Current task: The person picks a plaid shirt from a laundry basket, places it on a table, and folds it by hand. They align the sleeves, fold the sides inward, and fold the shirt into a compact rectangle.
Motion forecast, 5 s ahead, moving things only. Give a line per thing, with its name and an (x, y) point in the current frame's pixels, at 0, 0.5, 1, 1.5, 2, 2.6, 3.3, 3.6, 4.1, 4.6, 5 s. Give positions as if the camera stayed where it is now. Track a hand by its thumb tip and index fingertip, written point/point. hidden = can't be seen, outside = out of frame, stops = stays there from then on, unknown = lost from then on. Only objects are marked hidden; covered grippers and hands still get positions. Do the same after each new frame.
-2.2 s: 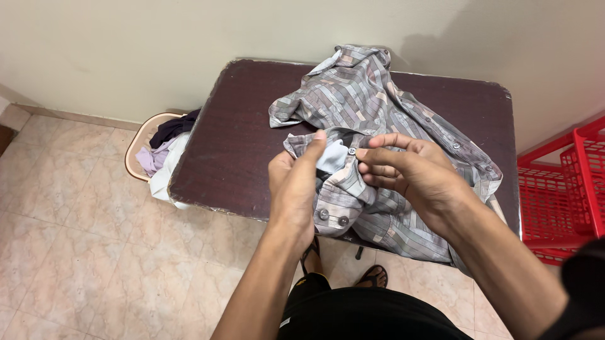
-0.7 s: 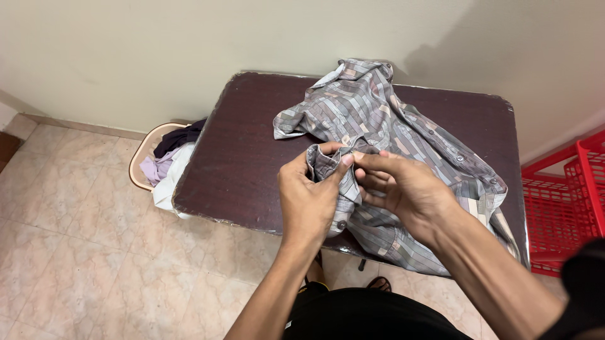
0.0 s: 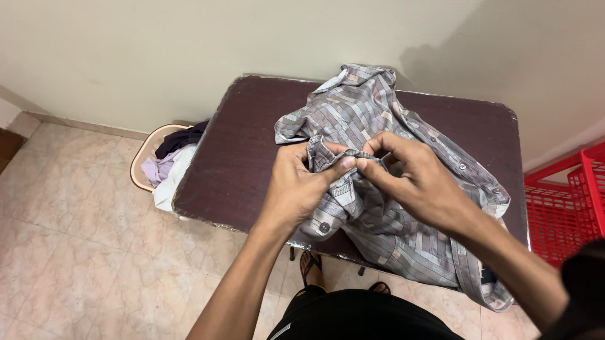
left hand: (355, 159)/(352, 157) (345, 151)/(347, 151) (343, 162)/(345, 154) (360, 149)/(348, 149) (356, 146)/(358, 142) (357, 143)/(358, 141) (366, 150)/(371, 133) (367, 151)/(369, 135) (367, 153)/(368, 143) (356, 142)/(357, 143) (373, 132)/(378, 127)
right hand: (360, 165)/(366, 172) (358, 160)/(366, 161) (365, 162)/(371, 163) (365, 153)/(376, 159) (369, 147)/(368, 147) (370, 148)/(368, 152) (382, 150)/(392, 149) (377, 151)/(390, 146) (379, 149)/(391, 138) (369, 152)/(366, 145) (386, 139)/(379, 138)

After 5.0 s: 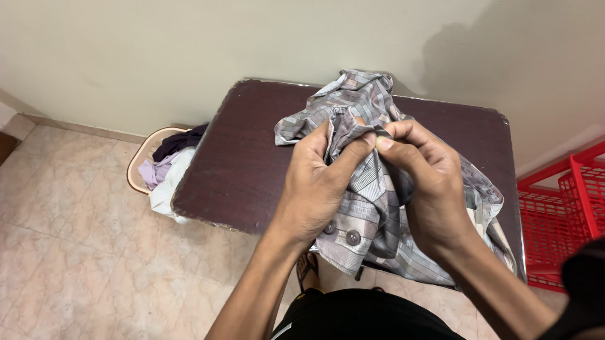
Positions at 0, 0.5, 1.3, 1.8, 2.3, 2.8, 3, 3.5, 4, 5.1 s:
gray plaid shirt: (385, 179) (386, 180) (385, 180) (385, 182) (388, 180) (386, 179) (387, 178) (397, 182) (396, 185) (391, 181)
left hand: (372, 136)/(378, 132) (367, 141)/(378, 142) (372, 134)/(380, 146) (373, 135)/(381, 145) (372, 125)/(384, 117) (350, 143)/(367, 113) (358, 136)/(375, 112) (367, 80)/(384, 116) (397, 112)/(386, 133) (379, 124)/(385, 129)
right hand: (386, 143)/(379, 142) (382, 148)/(381, 152) (385, 143)/(375, 147) (387, 142)/(384, 148) (390, 128)/(391, 134) (383, 131)/(386, 136) (393, 122)/(397, 125) (412, 115)/(418, 108) (400, 126)/(419, 113) (403, 134)/(404, 129)

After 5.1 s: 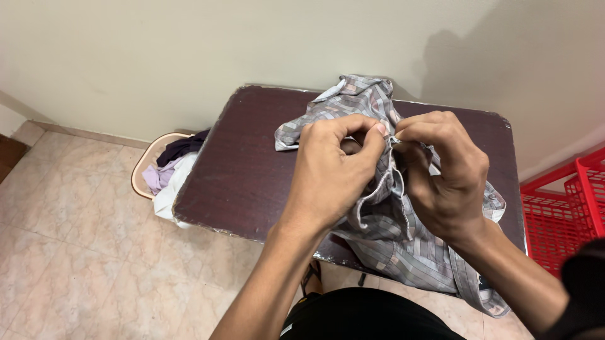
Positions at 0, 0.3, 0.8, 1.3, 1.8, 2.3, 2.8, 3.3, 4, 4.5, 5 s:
left hand: (380, 129)/(387, 134) (390, 131)/(399, 132) (376, 144)/(381, 141) (401, 165)/(364, 114) (320, 113)/(333, 116) (300, 120)/(299, 104) (355, 112)/(365, 126) (352, 114)/(362, 120) (361, 121)/(365, 136) (361, 124)/(364, 141) (362, 127)/(364, 133)
right hand: (405, 139)/(405, 135) (402, 131)/(413, 127) (406, 148)/(396, 136) (402, 90)/(398, 92) (374, 162)/(396, 108) (422, 133)/(386, 123) (382, 134)/(377, 119) (380, 134)/(374, 117) (386, 146)/(386, 134) (381, 151)/(382, 139) (382, 162)/(380, 146)

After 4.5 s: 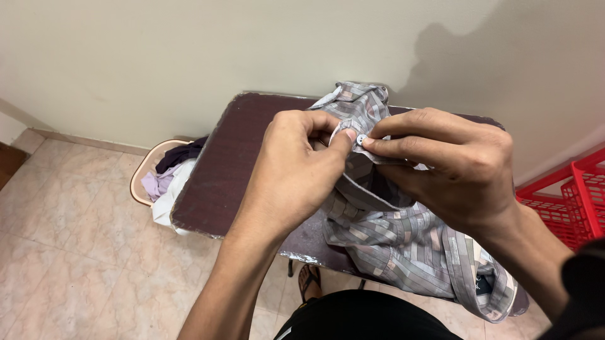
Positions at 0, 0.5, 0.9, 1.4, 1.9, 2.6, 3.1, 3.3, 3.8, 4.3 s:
left hand: (352, 131)/(355, 148) (352, 134)/(355, 140) (355, 164)/(350, 166) (359, 164)/(363, 178) (358, 192)/(352, 185) (357, 190)/(354, 179) (340, 154)/(342, 150) (342, 144)/(350, 142) (352, 143)/(357, 130) (355, 151)/(359, 133)
right hand: (372, 157)/(373, 145) (374, 168)/(371, 152) (370, 189)/(366, 172) (371, 180)/(376, 168) (371, 201)/(370, 189) (370, 185)/(363, 175) (363, 155)/(360, 155) (362, 144)/(360, 146) (370, 143)/(373, 139) (371, 150)/(373, 147)

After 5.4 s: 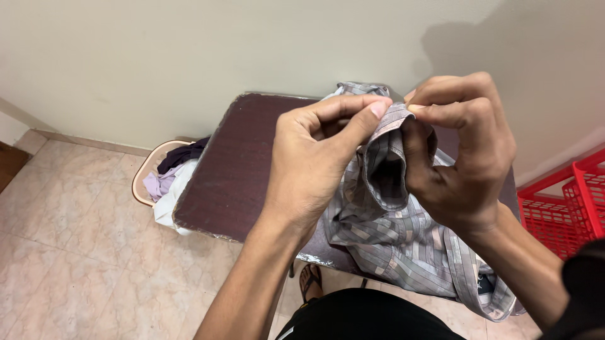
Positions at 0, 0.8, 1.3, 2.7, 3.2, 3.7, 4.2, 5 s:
left hand: (384, 108)/(390, 100) (366, 128)/(365, 116) (368, 124)/(367, 127) (385, 115)/(393, 123) (393, 121)/(397, 125) (347, 126)/(354, 114) (356, 149)/(341, 119) (339, 168)/(348, 151)
right hand: (405, 109)/(423, 110) (376, 127)/(384, 122) (384, 124)/(403, 130) (401, 108)/(414, 111) (395, 113)/(389, 104) (398, 111)/(391, 109) (388, 146)/(387, 138) (392, 182)/(376, 155)

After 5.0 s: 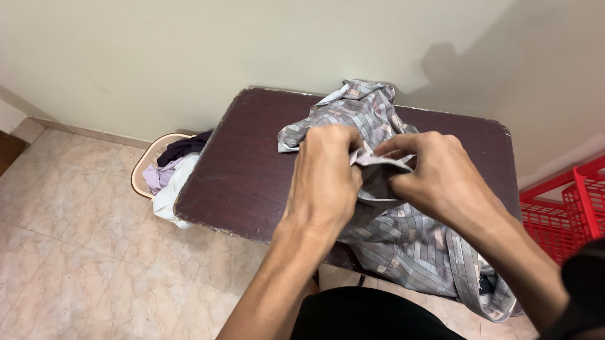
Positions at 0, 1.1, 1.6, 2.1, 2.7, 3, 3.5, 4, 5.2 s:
gray plaid shirt: (392, 196) (395, 186) (333, 172) (328, 178) (345, 174) (345, 165) (349, 179) (350, 180) (349, 159)
left hand: (347, 165)/(357, 149) (292, 142)/(280, 96) (308, 170)/(320, 160) (322, 155)/(321, 163) (364, 156)/(337, 142) (326, 103)/(330, 103) (396, 105)/(390, 123) (404, 100)/(406, 119) (329, 103)/(316, 104)
right hand: (399, 181)/(383, 154) (462, 187)/(484, 189) (331, 190)/(328, 175) (375, 166)/(371, 169) (403, 80)/(391, 99) (423, 75)/(413, 85) (367, 155)/(372, 144) (371, 158)/(375, 152) (557, 27)/(523, 28)

